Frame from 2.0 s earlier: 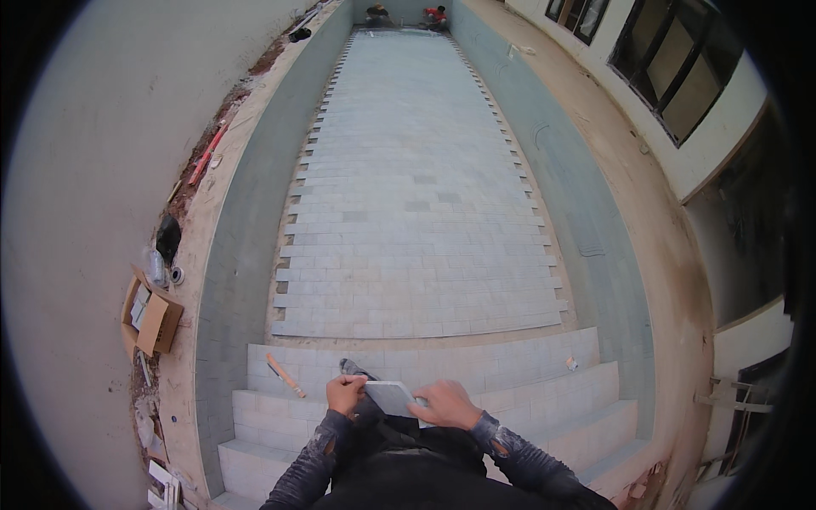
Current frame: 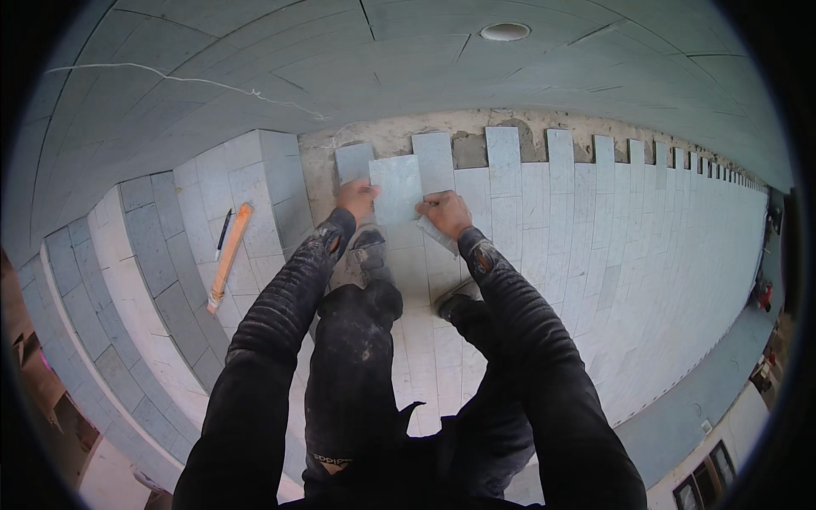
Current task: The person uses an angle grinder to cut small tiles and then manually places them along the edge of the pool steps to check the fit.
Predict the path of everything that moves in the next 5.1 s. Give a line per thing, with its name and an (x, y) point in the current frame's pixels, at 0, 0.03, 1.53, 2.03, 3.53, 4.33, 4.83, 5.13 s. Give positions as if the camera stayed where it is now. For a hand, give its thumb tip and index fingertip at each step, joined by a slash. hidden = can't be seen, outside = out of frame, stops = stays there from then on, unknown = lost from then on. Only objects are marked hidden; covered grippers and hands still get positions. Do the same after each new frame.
larger pale blue-grey tile: (396, 189) (394, 186) (397, 155) (392, 155) (416, 224) stops
smaller pale blue-grey tile: (439, 233) (435, 227) (427, 176) (417, 172) (431, 167) (372, 159) (351, 138) (351, 137)
left hand: (377, 187)/(375, 185) (377, 181)/(374, 179) (384, 155)/(375, 148) (378, 153)/(369, 146) (401, 217)/(397, 216) (355, 167)/(350, 162) (335, 150)/(329, 140) (332, 148)/(327, 142)
right hand: (418, 209)/(422, 204) (417, 200)/(421, 195) (416, 160)/(424, 156) (408, 158)/(418, 154) (431, 150)/(425, 149) (391, 156)/(392, 152) (372, 140)/(375, 135) (370, 142)/(375, 136)

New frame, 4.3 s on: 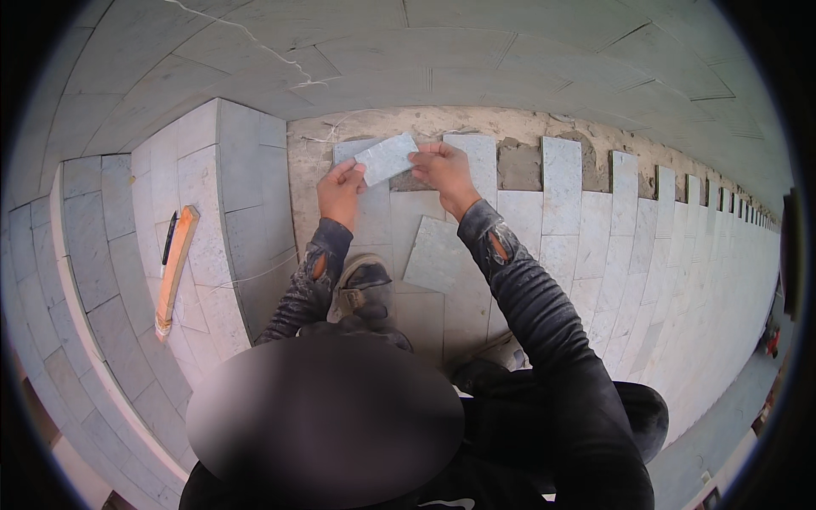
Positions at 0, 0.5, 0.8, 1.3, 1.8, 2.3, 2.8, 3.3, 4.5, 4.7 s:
larger pale blue-grey tile: (436, 255) (436, 255) (436, 255) (436, 255) (436, 255) (436, 255) (436, 255) (436, 255) (438, 251) (449, 246)
smaller pale blue-grey tile: (386, 158) (362, 128) (361, 127) (364, 128) (369, 149) (373, 167) (370, 171) hidden (318, 471) (339, 474)
left hand: (362, 166)/(357, 160) (339, 142)/(332, 128) (334, 139)/(328, 130) (338, 140)/(329, 134) (352, 151)/(356, 151) (337, 206)/(331, 198) (340, 179)/(336, 167) (234, 184)/(232, 171) (440, 267)/(394, 226) (463, 268)/(409, 228)
right hand: (413, 155)/(415, 151) (390, 133)/(395, 128) (387, 135)/(394, 129) (387, 136)/(392, 133) (399, 152)/(399, 150) (352, 211)/(336, 191) (345, 188)/(339, 173) (404, 257)/(401, 257) (287, 475)/(344, 445) (305, 476)/(362, 448)

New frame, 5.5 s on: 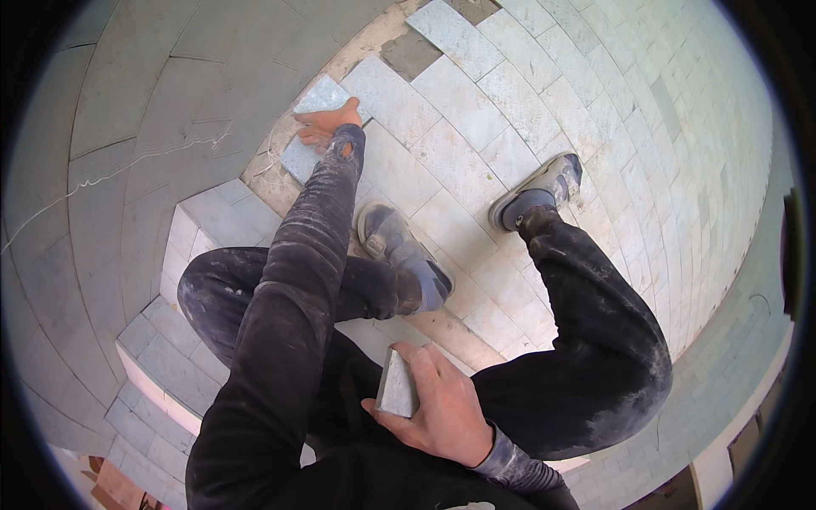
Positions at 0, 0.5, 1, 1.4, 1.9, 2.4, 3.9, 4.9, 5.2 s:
larger pale blue-grey tile: (324, 101) (315, 105) (321, 103) (310, 112) (416, 142) (427, 154) stops
smaller pale blue-grey tile: (398, 384) hidden hidden hidden (409, 322) (430, 313) (298, 138) (297, 129) (298, 139)
left hand: (355, 103)/(296, 122) (339, 104)/(293, 120) (343, 104)/(302, 117) (334, 112)/(290, 126) (422, 170)/(395, 126) (438, 177)/(413, 138) (216, 246)/(202, 234) (219, 239)/(202, 223) (220, 235)/(203, 221)
right hand: (372, 406)/(401, 346) (390, 329)/(422, 269) (403, 316)/(438, 261) (388, 324)/(422, 266) (383, 341)/(421, 287) (399, 332)/(444, 284) (310, 128)/(313, 123) (308, 121)/(319, 115) (313, 131)/(320, 123)

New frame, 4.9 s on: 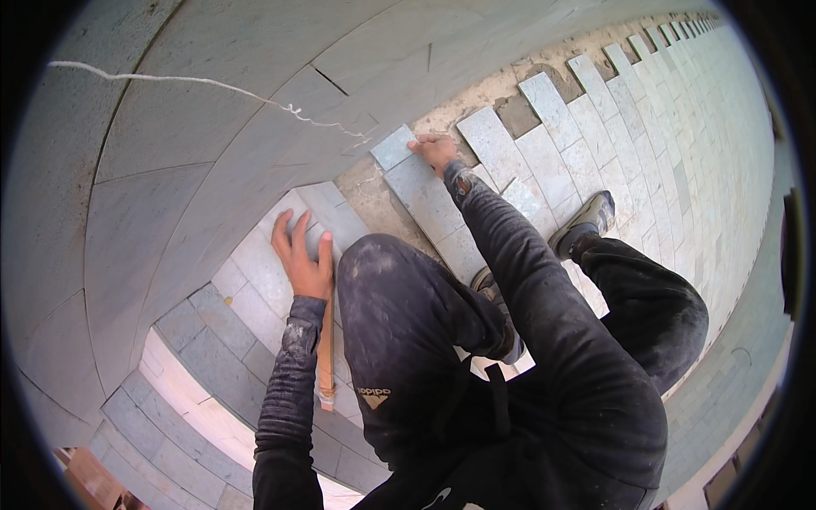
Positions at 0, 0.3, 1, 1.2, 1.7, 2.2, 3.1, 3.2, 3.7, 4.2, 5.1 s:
smaller pale blue-grey tile: (394, 148) (406, 159) (526, 291) (567, 334) (577, 313) (512, 323) (478, 326) (484, 325) (554, 354) (534, 378) (489, 154)
left hand: (326, 235)/(308, 214) (326, 232)/(308, 212) (497, 303)/(503, 263) (533, 365)/(534, 319) (550, 345)/(548, 313) (441, 290)/(461, 260) (494, 267)/(531, 288) (490, 266)/(527, 279) (525, 345)/(548, 293) (518, 375)/(529, 318) (474, 154)/(459, 156)
right hand: (409, 144)/(416, 141) (426, 157)/(427, 151) (597, 299)/(586, 231) (607, 351)/(605, 283) (611, 316)/(601, 268) (548, 358)/(548, 284) (597, 342)/(549, 309) (610, 351)/(560, 322) (599, 386)/(621, 352) (608, 383)/(616, 368) (513, 143)/(508, 141)

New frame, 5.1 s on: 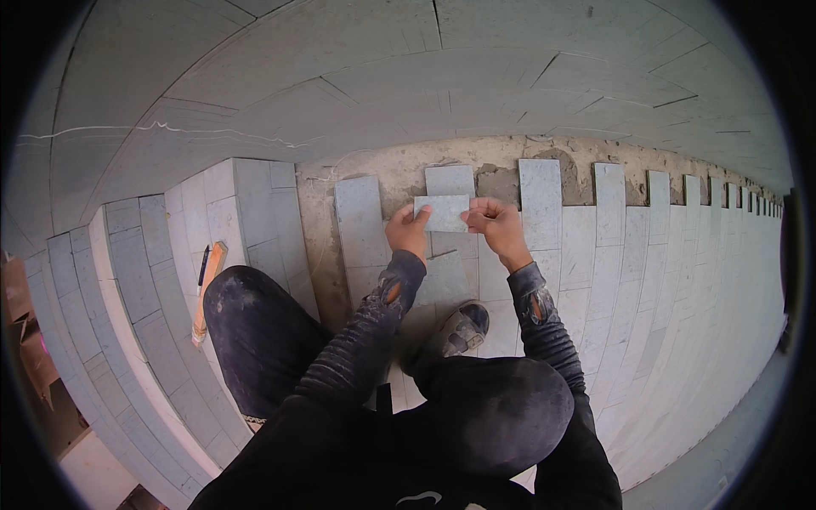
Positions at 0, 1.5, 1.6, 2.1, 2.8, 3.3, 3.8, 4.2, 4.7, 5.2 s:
larger pale blue-grey tile: (445, 275) (445, 275) (445, 275) (445, 275) (445, 275) (445, 275) (439, 281) (478, 256) (639, 349) outside
smaller pale blue-grey tile: (441, 213) (362, 164) (363, 162) (363, 163) (365, 161) (405, 168) (446, 170) (407, 211) outside outside
left hand: (426, 205)/(416, 200) (336, 180)/(335, 176) (340, 179)/(338, 177) (344, 179)/(341, 175) (345, 176)/(341, 174) (384, 182)/(376, 173) (415, 181)/(416, 172) (404, 212)/(387, 207) outside outside
right hand: (467, 213)/(467, 208) (384, 162)/(385, 158) (384, 163)/(384, 158) (383, 162)/(384, 158) (384, 162)/(387, 156) (427, 170)/(432, 152) (451, 305)/(429, 269) (474, 283)/(469, 226) (619, 395)/(650, 329) outside/(351, 426)

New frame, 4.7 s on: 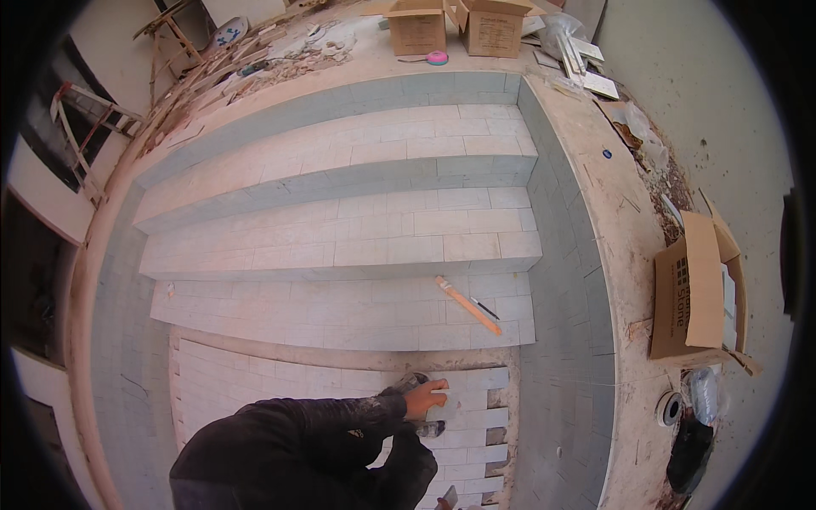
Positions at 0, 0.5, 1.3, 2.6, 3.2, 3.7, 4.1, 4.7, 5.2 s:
larger pale blue-grey tile: (447, 499) (463, 456) (359, 293) (217, 63) (225, 120) (224, 113) stops
smaller pale blue-grey tile: (441, 407) (273, 394) (188, 278) (157, 130) (203, 110) (215, 112) (215, 109) stops
teal angle grinder: hidden hidden (256, 71) (256, 71) (256, 71) (254, 72) (258, 74) (231, 81) (231, 81)
left hand: (442, 402)/(444, 401) (271, 381)/(289, 383) (187, 281)/(195, 283) (156, 138)/(160, 143) (211, 116)/(208, 115) (229, 116)/(218, 116) (228, 114)/(212, 117) (242, 79)/(247, 81) (238, 85)/(243, 86)
right hand: (436, 494)/(450, 503) (451, 439)/(490, 437) (339, 294)/(388, 300) (212, 58)/(224, 65) (233, 117)/(222, 119) (259, 77)/(259, 65) (262, 76)/(263, 67) (231, 82)/(233, 85) (228, 85)/(231, 86)

